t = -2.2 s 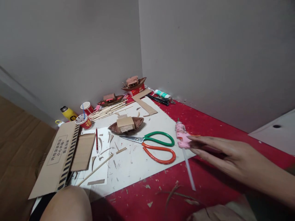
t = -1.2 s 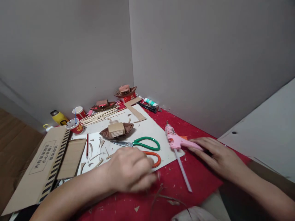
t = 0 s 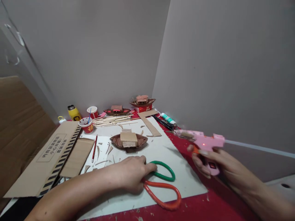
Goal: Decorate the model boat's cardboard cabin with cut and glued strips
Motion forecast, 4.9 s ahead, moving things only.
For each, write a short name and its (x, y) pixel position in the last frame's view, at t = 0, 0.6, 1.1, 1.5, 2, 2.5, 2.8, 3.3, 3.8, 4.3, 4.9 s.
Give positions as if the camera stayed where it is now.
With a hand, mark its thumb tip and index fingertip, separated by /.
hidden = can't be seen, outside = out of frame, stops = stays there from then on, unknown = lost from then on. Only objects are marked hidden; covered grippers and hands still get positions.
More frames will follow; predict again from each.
pink hot glue gun: (205, 144) (194, 129) (190, 133) (184, 137) (183, 144) (182, 149) (181, 151) (178, 154) stops
scissors with green and orange handles: (147, 180) (125, 190) (116, 185) stops
thin wooden stick: (100, 174) (100, 174) (100, 174) (100, 174) (101, 172) (93, 166) (95, 162) (105, 183) (131, 187) (156, 198) (165, 201)
left hand: (143, 185)/(157, 171) (115, 203)/(131, 184) (102, 142)/(104, 143) (102, 133)/(103, 133) (97, 175)/(96, 175) (93, 170)/(93, 172) (96, 166)/(96, 166) (119, 171)/(119, 177) (140, 184)/(138, 195) (137, 182)/(135, 202) (146, 195)/outside
right hand: (197, 148)/(201, 162) (186, 131)/(184, 135) (184, 132)/(179, 138) (176, 137)/(174, 143) unknown

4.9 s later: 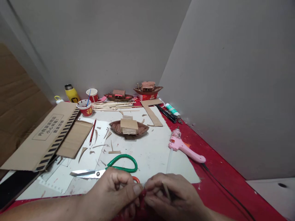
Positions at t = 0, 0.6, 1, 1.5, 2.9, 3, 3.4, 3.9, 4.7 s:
scissors with green and orange handles: (106, 173) (106, 173) (106, 173) (106, 173) (106, 173) (106, 173) (106, 173) (106, 173) (111, 177)
thin wooden stick: (166, 192) (164, 191) (162, 193) (165, 191) (156, 189) (154, 185) (151, 177) (125, 181) hidden
left hand: (143, 183)/(136, 206) (144, 185)/(136, 210) (143, 186)/(136, 212) (141, 191)/(141, 212) outside unknown
right hand: (143, 197)/(144, 196) (142, 191)/(145, 201) (142, 193)/(145, 202) (150, 191)/(147, 201) (146, 189)/(149, 199) (142, 186)/(148, 196) (138, 178)/(138, 184) (117, 198)/(115, 192) (134, 189)/(129, 176)

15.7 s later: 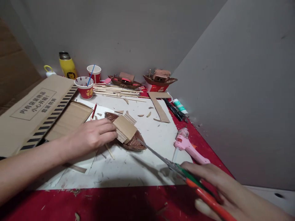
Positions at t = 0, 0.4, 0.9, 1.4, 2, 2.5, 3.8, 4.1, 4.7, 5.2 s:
scissors with green and orange handles: (179, 171) (167, 156) (158, 150) (156, 148) (155, 148) stops
left hand: (112, 138)/(118, 138) (118, 135)/(120, 137) (120, 134)/(122, 131) (118, 132)/(123, 130) (115, 133)/(123, 129) (116, 132)/(123, 129) (114, 133)/(122, 127) (114, 133)/(122, 125) (114, 142)/(121, 128) (114, 134)/(121, 131)
right hand: (187, 194)/(187, 187) (174, 169)/(176, 160) (163, 161)/(172, 150) (161, 160)/(168, 151) (160, 159)/(167, 147) (158, 157)/(167, 144) (159, 161)/(168, 150) (159, 160)/(169, 150) unknown

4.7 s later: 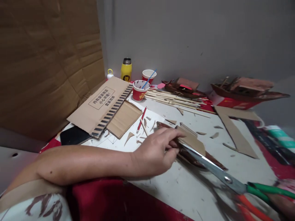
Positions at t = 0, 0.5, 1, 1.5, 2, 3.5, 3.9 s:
scissors with green and orange handles: (237, 182) (237, 181) (237, 178) (238, 179) (236, 177) (218, 210) (227, 210)
model boat with plain cardboard cabin: (192, 146) (191, 140) (193, 140) (194, 140) (193, 141) (196, 146) (195, 144)
left hand: (176, 151)/(188, 139) (176, 143)/(184, 141) (179, 141)/(185, 140) (180, 143)/(185, 143) (181, 142)/(182, 142) (184, 151)/(182, 136) (184, 151)/(182, 125)

